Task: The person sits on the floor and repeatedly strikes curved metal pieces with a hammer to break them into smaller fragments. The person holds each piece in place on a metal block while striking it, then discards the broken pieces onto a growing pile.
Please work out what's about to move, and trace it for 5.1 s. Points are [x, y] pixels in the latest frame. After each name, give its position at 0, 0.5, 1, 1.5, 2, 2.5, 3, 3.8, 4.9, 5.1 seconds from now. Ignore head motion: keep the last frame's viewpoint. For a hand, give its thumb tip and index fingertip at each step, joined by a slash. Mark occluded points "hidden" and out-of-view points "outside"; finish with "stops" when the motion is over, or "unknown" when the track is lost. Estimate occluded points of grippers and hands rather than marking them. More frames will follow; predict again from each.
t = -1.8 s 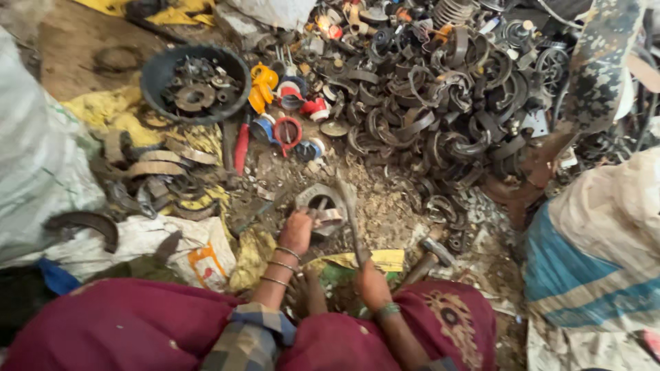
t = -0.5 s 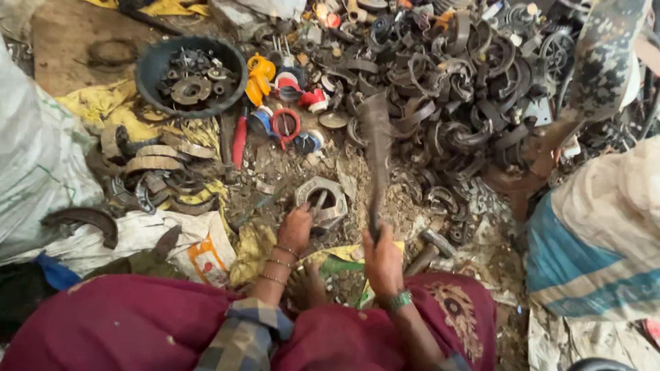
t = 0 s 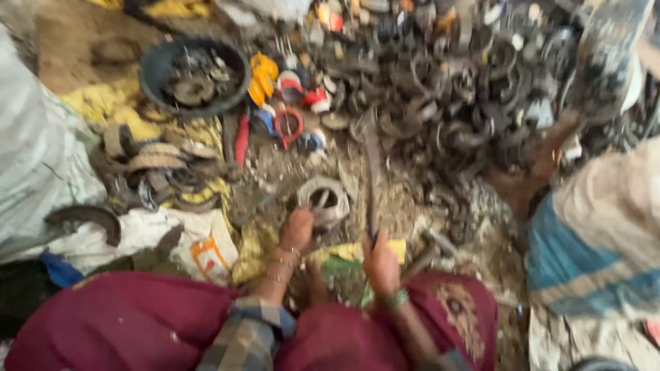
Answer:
long curved cleaver blade: [372, 175] [353, 201] [344, 205] [339, 212] [389, 173] [487, 201] [502, 208] [341, 211] [350, 216] [387, 176]
right hand: [368, 245]/[377, 241] [354, 249]/[367, 243] [351, 249]/[365, 238] [355, 253]/[365, 251] [362, 240]/[368, 241] [385, 242]/[390, 240] [391, 237]/[395, 234] [358, 257]/[364, 255] [359, 257]/[368, 253] [375, 247]/[384, 245]

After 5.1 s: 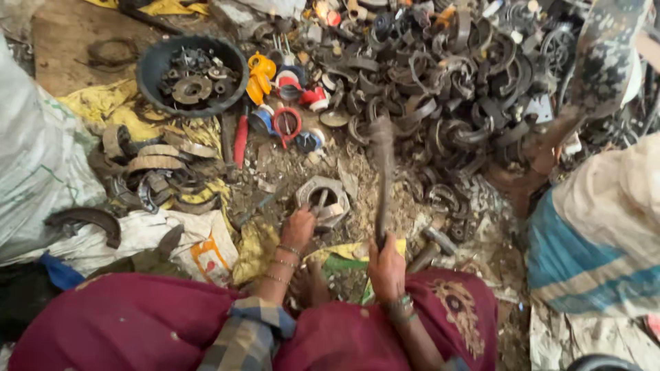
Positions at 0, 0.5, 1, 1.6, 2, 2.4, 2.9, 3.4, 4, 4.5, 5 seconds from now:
long curved cleaver blade: [385, 177] [392, 202] [377, 218] [377, 218] [377, 215] [375, 217] [356, 207] [383, 188] [354, 212] [377, 196] [464, 202]
curved metal brake shoe: [327, 212] [328, 214] [332, 214] [327, 210] [330, 202] [334, 207] [336, 211] [342, 211] [335, 212] [342, 211] [340, 211]
left hand: [313, 222]/[312, 224] [310, 224]/[310, 223] [335, 220]/[329, 208] [319, 203]/[316, 200] [322, 205]/[322, 203] [325, 207]/[327, 206] [338, 211]/[335, 208] stops
right hand: [374, 248]/[382, 246] [377, 256]/[385, 258] [364, 252]/[366, 259] [361, 253]/[364, 257] [360, 254]/[363, 256] [363, 252]/[367, 252] [361, 262]/[371, 248] [373, 266]/[382, 256] [364, 263]/[372, 258] [373, 258]/[377, 256] [382, 248]/[386, 246]

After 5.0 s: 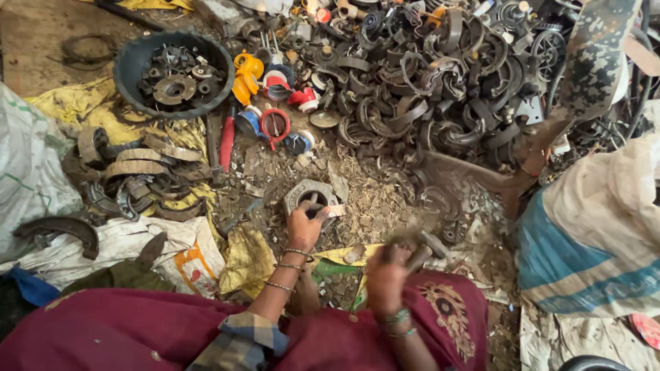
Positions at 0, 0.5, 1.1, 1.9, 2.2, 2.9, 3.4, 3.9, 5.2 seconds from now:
long curved cleaver blade: [454, 201] [535, 254] [463, 206] [370, 200] [490, 229] [346, 211] [367, 193] [470, 214] [351, 206]
left hand: [327, 210]/[319, 209] [329, 210]/[319, 210] [328, 209]/[318, 209] [330, 209]/[318, 209] [329, 209]/[318, 209] [328, 209]/[315, 210] [325, 212]/[308, 209] [321, 214]/[302, 209] [326, 213]/[302, 207]
right hand: [371, 249]/[376, 247] [398, 253]/[398, 250] [379, 246]/[385, 244] [362, 259]/[371, 259] [391, 255]/[395, 252] [358, 265]/[366, 259] [362, 261]/[369, 255] [381, 252]/[386, 249] [351, 258]/[360, 249]

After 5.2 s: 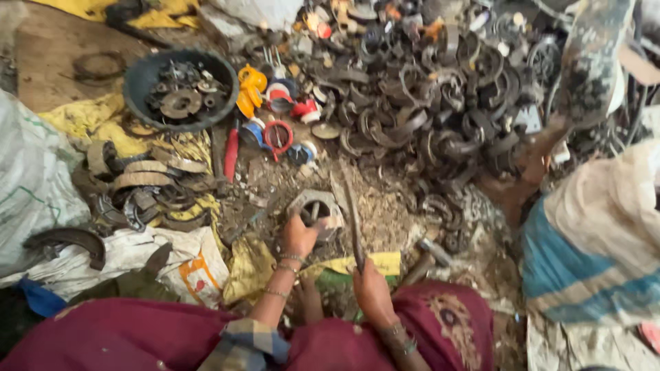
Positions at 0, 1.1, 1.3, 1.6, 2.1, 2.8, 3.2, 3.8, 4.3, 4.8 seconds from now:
long curved cleaver blade: [352, 211] [342, 209] [417, 173] [380, 182] [469, 198] [356, 206] [355, 206] [339, 214] [350, 215] [406, 202]
left hand: [327, 219]/[304, 213] [327, 219]/[304, 203] [327, 223]/[300, 207] [325, 225]/[302, 217] [324, 222]/[301, 208] [321, 220]/[309, 219] stops
right hand: [352, 263]/[361, 254] [348, 259]/[357, 255] [381, 245]/[385, 243] [365, 253]/[372, 243] [378, 245]/[387, 243] [356, 261]/[366, 259] [363, 266]/[369, 269] [356, 269]/[364, 267] [362, 268]/[367, 260] [374, 258]/[377, 258]

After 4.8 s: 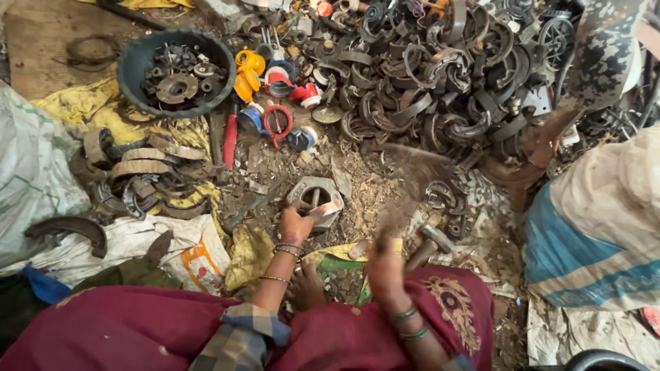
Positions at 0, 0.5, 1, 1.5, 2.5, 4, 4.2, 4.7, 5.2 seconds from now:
long curved cleaver blade: [407, 191] [476, 228] [503, 218] [363, 192] [352, 185] [332, 204] [360, 167] [381, 188] [351, 194]
left hand: [323, 212]/[312, 212] [325, 213]/[308, 212] [325, 209]/[306, 206] [318, 207]/[301, 202] [309, 218]/[308, 212] [304, 217]/[311, 201] [305, 220]/[311, 200] [304, 215]/[311, 201] [305, 215]/[308, 206]
right hand: [374, 246]/[378, 246] [396, 237]/[386, 235] [398, 230]/[398, 231] [361, 249]/[370, 247] [351, 247]/[357, 247] [349, 252]/[357, 250] [362, 236]/[372, 233] [371, 241]/[381, 239] [355, 247]/[366, 245]

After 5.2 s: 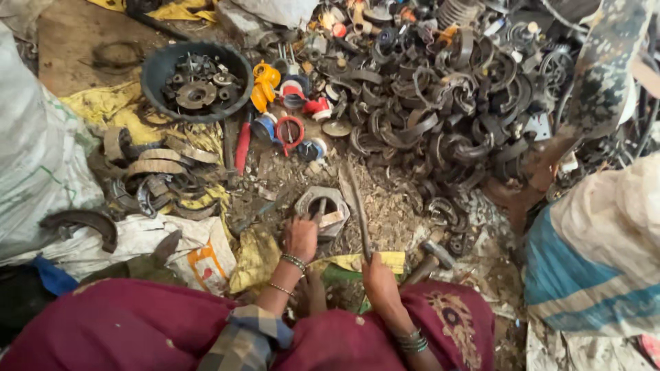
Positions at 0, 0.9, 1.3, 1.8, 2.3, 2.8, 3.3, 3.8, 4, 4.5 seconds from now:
long curved cleaver blade: [358, 206] [377, 198] [431, 185] [420, 180] [398, 172] [385, 177] [383, 188] [374, 211] [376, 206] [366, 200]
left hand: [312, 224]/[316, 215] [313, 227]/[315, 221] [314, 227]/[317, 220] [315, 226]/[318, 215] [313, 226]/[316, 215] [313, 230]/[318, 211] [313, 227]/[319, 211] [314, 228]/[319, 215] [320, 230]/[321, 214] [326, 225]/[328, 218]
right hand: [360, 259]/[370, 257] [366, 256]/[373, 255] [385, 251]/[391, 249] [389, 249]/[397, 249] [381, 245]/[390, 244] [378, 246]/[386, 245] [376, 249]/[386, 248] [369, 262]/[380, 259] [368, 260]/[377, 259] [362, 263]/[369, 262]

